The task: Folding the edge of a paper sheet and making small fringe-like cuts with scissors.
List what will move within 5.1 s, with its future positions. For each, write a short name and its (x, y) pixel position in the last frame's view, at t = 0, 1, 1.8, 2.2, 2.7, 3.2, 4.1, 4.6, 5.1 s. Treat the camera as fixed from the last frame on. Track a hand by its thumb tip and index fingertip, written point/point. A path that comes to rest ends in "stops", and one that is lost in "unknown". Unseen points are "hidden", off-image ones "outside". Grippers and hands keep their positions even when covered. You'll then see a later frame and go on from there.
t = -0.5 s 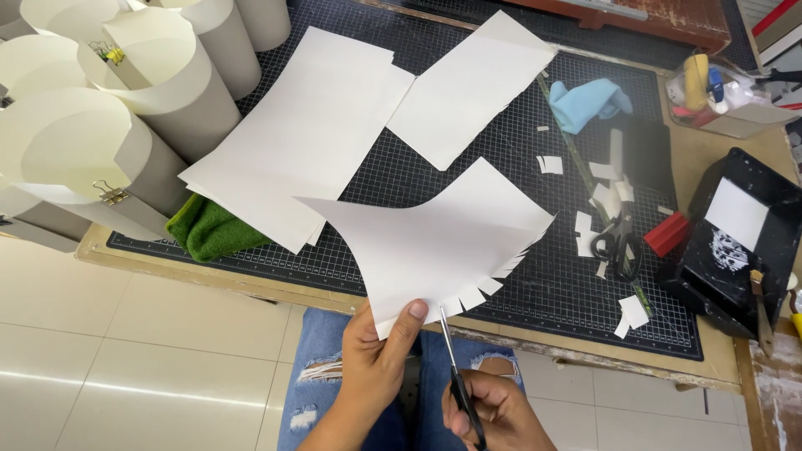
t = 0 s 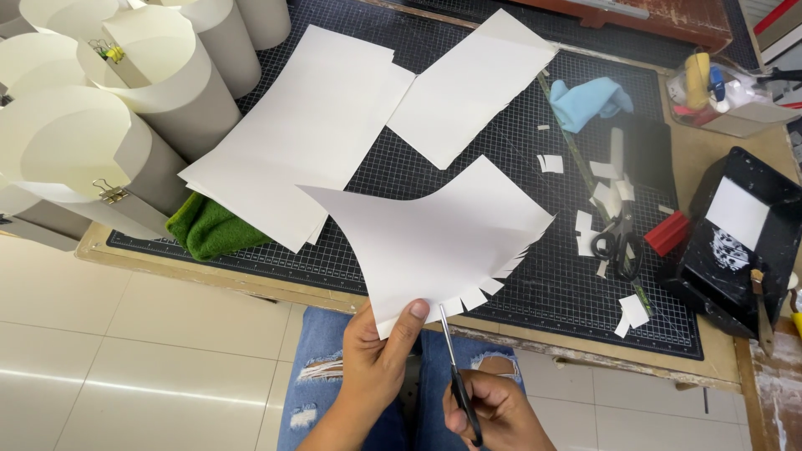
white paper sheet with fringed edge: (436, 238) (449, 233) (448, 233) (447, 233) (448, 233) (450, 230) (469, 196) (449, 69) (477, 69)
black-handled scissors: (457, 380) (454, 377) (454, 378) (453, 374) (453, 376) (445, 373) (419, 392) (438, 375) (451, 364)
left hand: (419, 307)/(432, 308) (419, 304)/(438, 313) (416, 304)/(441, 309) (418, 306)/(443, 310) (420, 308)/(445, 312) (382, 276)/(420, 296) (370, 215)/(381, 216) (387, 124)/(386, 125) (427, 108)/(404, 117)
right hand: (443, 412)/(455, 421) (438, 410)/(446, 416) (447, 414)/(448, 420) (437, 411)/(449, 418) (439, 411)/(451, 420) (434, 405)/(443, 415) (418, 420)/(445, 420) unknown

